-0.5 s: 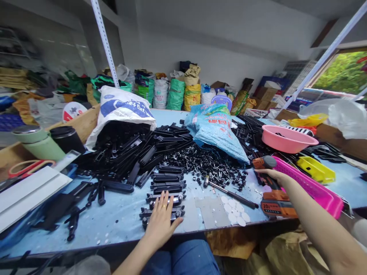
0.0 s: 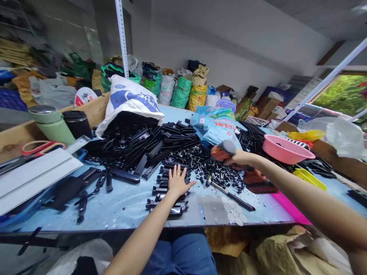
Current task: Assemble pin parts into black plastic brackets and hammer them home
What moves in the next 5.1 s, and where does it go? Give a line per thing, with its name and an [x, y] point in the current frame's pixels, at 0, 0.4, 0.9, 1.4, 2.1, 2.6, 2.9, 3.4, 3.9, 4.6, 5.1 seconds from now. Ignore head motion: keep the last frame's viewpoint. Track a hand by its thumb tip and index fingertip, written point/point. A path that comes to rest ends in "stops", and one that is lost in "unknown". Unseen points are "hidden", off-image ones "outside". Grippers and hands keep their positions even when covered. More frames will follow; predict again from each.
orange and grey cordless drill: [244, 165] [182, 146] [178, 151] [177, 164] [173, 180] [166, 196] [189, 175] [209, 155] [209, 160] [212, 171] [213, 182]
left hand: [195, 181]/[185, 168] [194, 181]/[181, 169] [195, 181]/[182, 169] [197, 199]/[182, 184] [196, 198]/[183, 183] [195, 197]/[186, 187] [189, 216]/[183, 193] [181, 216]/[179, 195] [183, 215]/[179, 196] [183, 214]/[180, 194] [182, 212]/[180, 195]
right hand: [219, 163]/[216, 160] [180, 152]/[180, 151] [176, 159]/[178, 158] [178, 171]/[181, 170] [174, 188]/[176, 187] [168, 205]/[171, 201] unknown

